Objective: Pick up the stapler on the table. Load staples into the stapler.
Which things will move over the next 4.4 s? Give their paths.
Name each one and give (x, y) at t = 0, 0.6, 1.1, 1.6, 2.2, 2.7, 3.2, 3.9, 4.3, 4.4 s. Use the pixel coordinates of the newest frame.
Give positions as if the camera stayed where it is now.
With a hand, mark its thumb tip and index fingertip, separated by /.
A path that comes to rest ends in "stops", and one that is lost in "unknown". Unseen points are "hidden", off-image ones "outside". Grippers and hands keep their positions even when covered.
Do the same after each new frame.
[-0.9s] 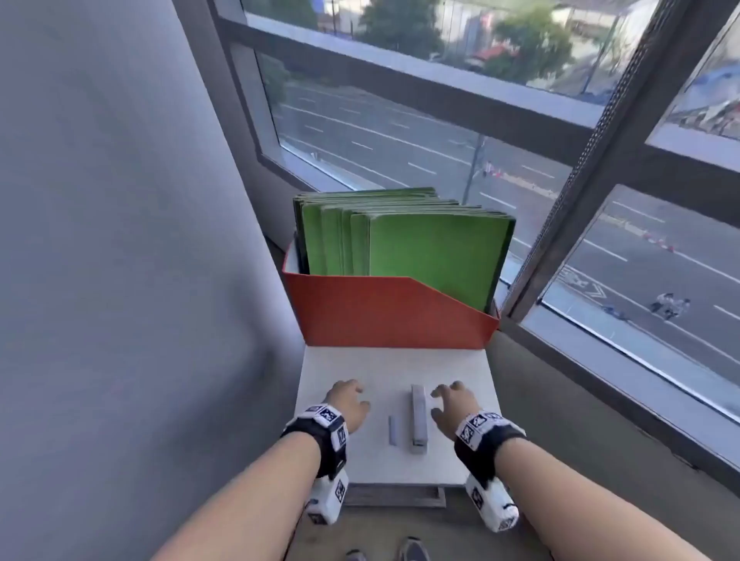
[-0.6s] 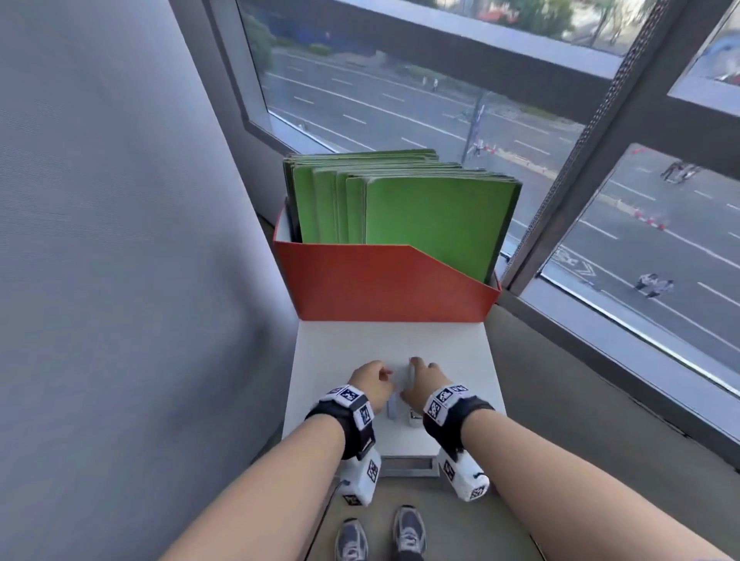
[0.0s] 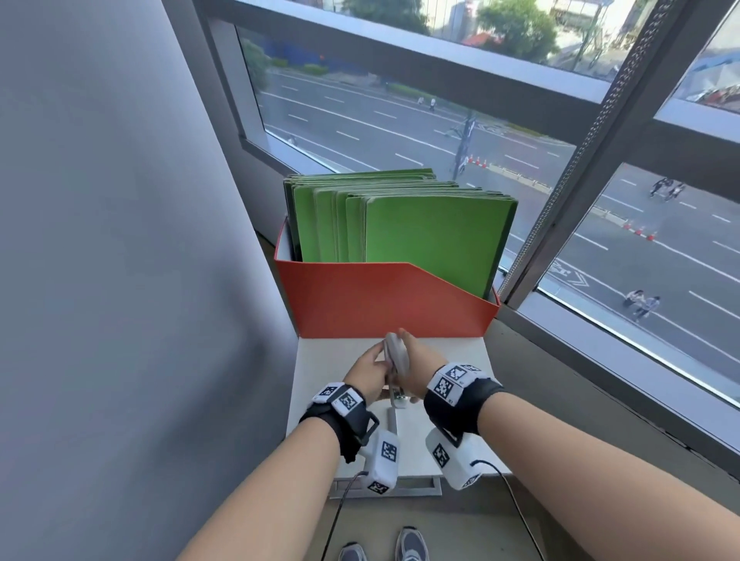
light grey stapler: (395, 368) (400, 369) (395, 370) (384, 387) (366, 388) (378, 380) (403, 378) stops
strip of staples: (394, 423) (394, 423) (394, 423) (394, 423) (389, 417) (412, 379) (412, 383) (401, 382) hidden hidden
left hand: (389, 363)/(397, 339) (396, 360)/(411, 343) (386, 382)/(397, 365) (372, 399)/(388, 388) (355, 377)/(371, 387) (381, 381)/(384, 381) (405, 377)/(409, 379) (399, 375)/(403, 380) stops
right hand: (393, 377)/(401, 329) (405, 351)/(413, 359) (398, 330)/(412, 328) (385, 326)/(399, 348) (391, 435)/(391, 407) (414, 381)/(415, 369) (413, 382)/(412, 371) (407, 379)/(401, 371) (408, 384)/(400, 377) (407, 386)/(400, 377)

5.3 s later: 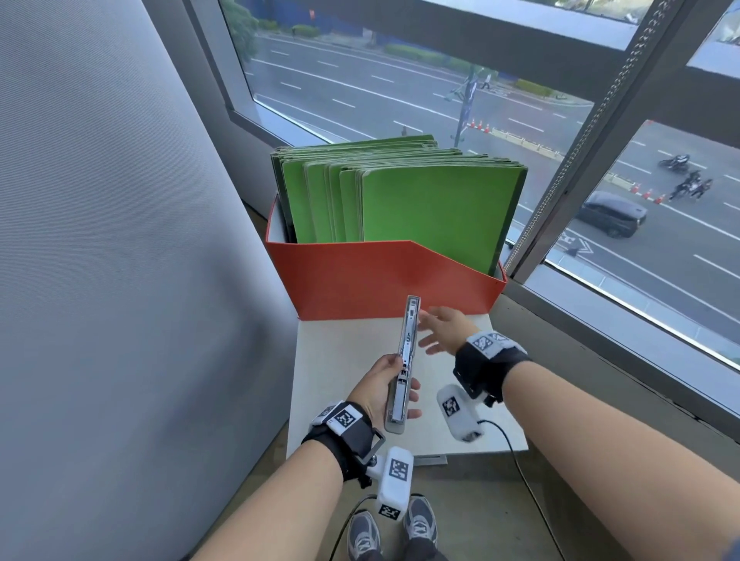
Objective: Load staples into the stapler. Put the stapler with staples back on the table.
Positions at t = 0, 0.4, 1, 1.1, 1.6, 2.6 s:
light grey stapler: (405, 363) (397, 367) (398, 388) (399, 390) (401, 371) (468, 341)
left hand: (400, 361)/(410, 366) (393, 363)/(398, 376) (394, 337)/(417, 360) (404, 345)/(419, 357) (413, 358)/(406, 346) (471, 335)/(472, 338)
right hand: (418, 313)/(426, 312) (409, 302)/(405, 301) (405, 374)/(402, 362) (403, 393)/(400, 378) (407, 389)/(404, 393) (473, 351)/(462, 335)

